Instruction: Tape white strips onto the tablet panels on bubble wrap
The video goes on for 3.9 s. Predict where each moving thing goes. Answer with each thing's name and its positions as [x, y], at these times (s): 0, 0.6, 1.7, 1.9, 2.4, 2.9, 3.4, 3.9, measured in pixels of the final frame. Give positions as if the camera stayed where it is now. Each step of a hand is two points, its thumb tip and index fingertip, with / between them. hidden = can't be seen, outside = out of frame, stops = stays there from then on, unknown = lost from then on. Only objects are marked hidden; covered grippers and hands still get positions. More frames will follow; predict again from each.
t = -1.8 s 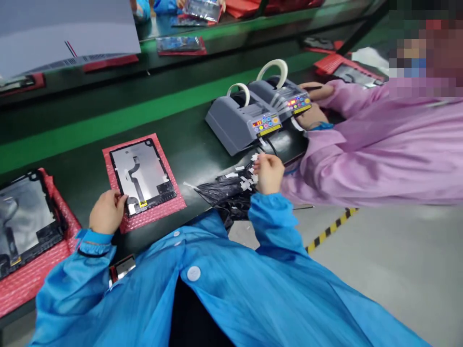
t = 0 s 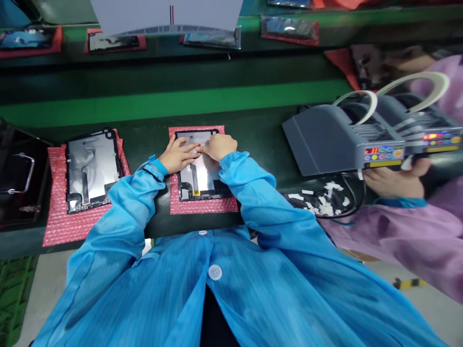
white tape strip: hidden [367, 170] [331, 152] [268, 148] [248, 146] [238, 146] [235, 146] [224, 158]
white tape strip: hidden hidden [308, 170] [259, 171] [237, 164] [227, 163] [227, 165] [226, 167]
left hand: [194, 160]/[200, 155] [195, 153]/[198, 147] [258, 168]/[251, 163] [254, 165]/[239, 169] [227, 162]/[221, 167] [218, 162]/[216, 167] [216, 164]/[213, 166] [218, 154]/[216, 158]
right hand: [198, 148]/[210, 146] [370, 170]/[357, 179] [298, 168]/[324, 161] [248, 168]/[264, 154] [231, 161]/[247, 151] [227, 163]/[235, 149] [227, 165]/[234, 149] [227, 165]/[229, 160]

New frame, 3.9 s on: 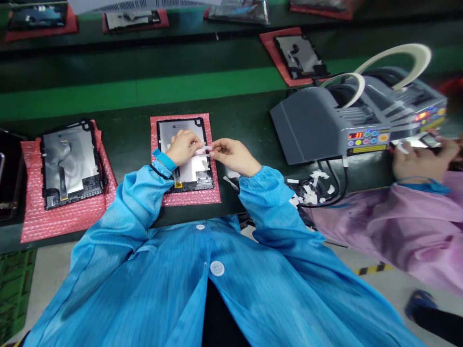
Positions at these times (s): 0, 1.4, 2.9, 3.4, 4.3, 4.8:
tablet panel on pink bubble wrap: [184, 154] [184, 154] [184, 157] [113, 161] [76, 165] [76, 165]
stack of tablet panels on pink bubble wrap: [71, 165] [71, 165] [256, 132] [247, 138] stops
tablet panel on pink bubble wrap: [300, 56] [300, 56] [300, 56] [243, 54] [177, 130] [172, 170]
white tape strip: [182, 138] [182, 138] [181, 138] [111, 141] [74, 149] [74, 149]
left hand: [200, 144]/[198, 148] [159, 149]/[156, 143] [155, 150]/[153, 155] [81, 157]/[78, 160] [148, 134]/[153, 141] [141, 165]/[137, 152]
right hand: [208, 155]/[210, 150] [217, 153]/[210, 147] [266, 139]/[269, 132] [264, 77]/[263, 76] [192, 145]/[198, 139] [206, 181]/[205, 175]

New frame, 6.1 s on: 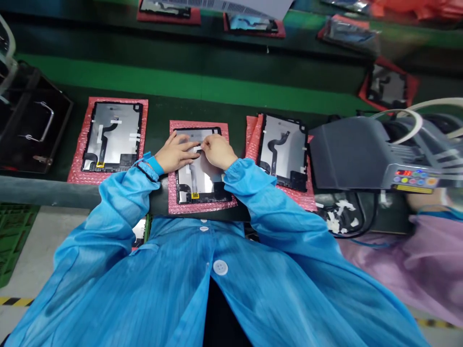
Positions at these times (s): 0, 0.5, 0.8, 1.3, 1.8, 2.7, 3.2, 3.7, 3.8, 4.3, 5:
white tape strip: hidden hidden hidden [425, 202] [436, 201] [258, 142] [240, 147] [237, 149] [235, 150] [229, 156] [222, 157]
white tape strip: hidden hidden hidden hidden hidden [236, 162] [225, 164] [223, 165] stops
left hand: [193, 161]/[199, 157] [193, 160]/[199, 149] [192, 156]/[199, 148] [200, 147]/[203, 139] [226, 158]/[226, 151] [230, 161]/[225, 166] [219, 161]/[215, 167] [218, 163]/[214, 168] [218, 164]/[214, 168] [222, 152]/[217, 155] [215, 156]/[212, 160]
right hand: [204, 144]/[201, 149] [211, 143]/[214, 142] [366, 183]/[351, 195] [431, 199]/[412, 207] [396, 191]/[427, 203] [239, 160]/[257, 145] [226, 162]/[238, 151] [225, 165]/[236, 152] [224, 166]/[235, 152] [224, 168]/[232, 158] [223, 159]/[224, 162]

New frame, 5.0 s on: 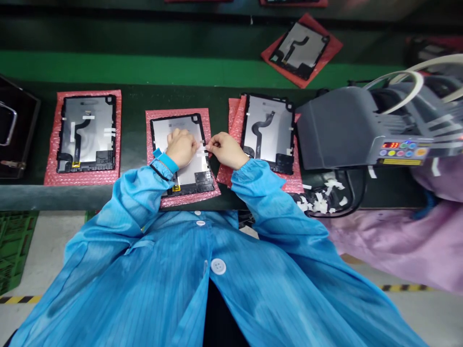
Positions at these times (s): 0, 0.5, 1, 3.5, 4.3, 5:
tablet panel on pink bubble wrap: [182, 155] [182, 155] [182, 157] [83, 137] stops
tablet panel on pink bubble wrap: [300, 51] [300, 51] [300, 51] [238, 23] [186, 156] [184, 157]
white tape strip: hidden hidden [177, 138] [83, 118] stops
white tape strip: [203, 147] [201, 150] [201, 150] hidden hidden [106, 132]
white tape strip: [205, 155] [205, 155] [201, 155] hidden hidden [106, 136]
left hand: [196, 146]/[193, 151] [196, 149]/[194, 149] [153, 167]/[147, 171] [148, 129]/[143, 124] [153, 181]/[145, 176] [158, 160]/[161, 159]
right hand: [205, 148]/[206, 151] [213, 158]/[202, 150] [218, 186]/[216, 188] [241, 8]/[241, 3] [235, 168]/[237, 172] [359, 165]/[354, 171]

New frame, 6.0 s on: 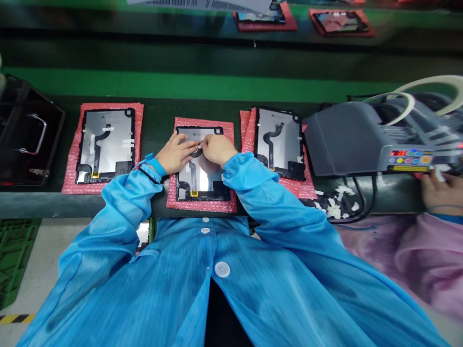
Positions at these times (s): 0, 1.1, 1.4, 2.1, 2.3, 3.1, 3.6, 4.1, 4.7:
white tape strip: hidden outside outside [258, 142] [253, 141] [238, 145] [234, 148] [231, 154] [221, 157]
white tape strip: hidden [393, 172] [386, 170] [243, 166] [239, 165] [224, 163] stops
left hand: [191, 157]/[198, 148] [173, 161]/[171, 146] [170, 165]/[171, 151] [240, 164]/[230, 167] [236, 163]/[228, 163] [215, 159]/[214, 163] [216, 162]/[213, 164] [221, 153]/[217, 156] [216, 155]/[213, 160]
right hand: [201, 145]/[201, 147] [423, 178]/[405, 183] [393, 173]/[414, 180] [240, 165]/[254, 146] [235, 164]/[248, 145] [223, 161]/[235, 148] [225, 164]/[231, 150] [228, 162]/[234, 157] [224, 156]/[225, 159]

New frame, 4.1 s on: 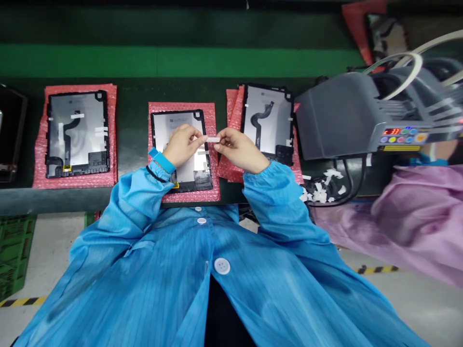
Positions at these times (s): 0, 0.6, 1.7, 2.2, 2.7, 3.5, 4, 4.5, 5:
tablet panel on pink bubble wrap: [182, 151] [182, 151] [182, 151] [169, 151] [78, 138] stops
white tape strip: [176, 133] [176, 133] [176, 133] [165, 127] [77, 117] stops
white tape strip: [213, 140] [205, 144] [102, 129] stops
white tape strip: hidden hidden hidden hidden hidden [388, 154] [328, 114] [265, 115] [257, 117]
left hand: [202, 139]/[199, 143] [198, 141]/[196, 147] [152, 150]/[146, 148] [125, 149]/[127, 149] [40, 144]/[29, 137] [232, 154]/[223, 161] [253, 129]/[256, 129] stops
right hand: [210, 149]/[216, 143] [207, 142]/[208, 146] [214, 139]/[215, 139] [176, 129]/[178, 122] [118, 129]/[118, 126] [381, 156]/[380, 163] [327, 117]/[323, 127] [270, 113]/[262, 119] [262, 115]/[259, 117]

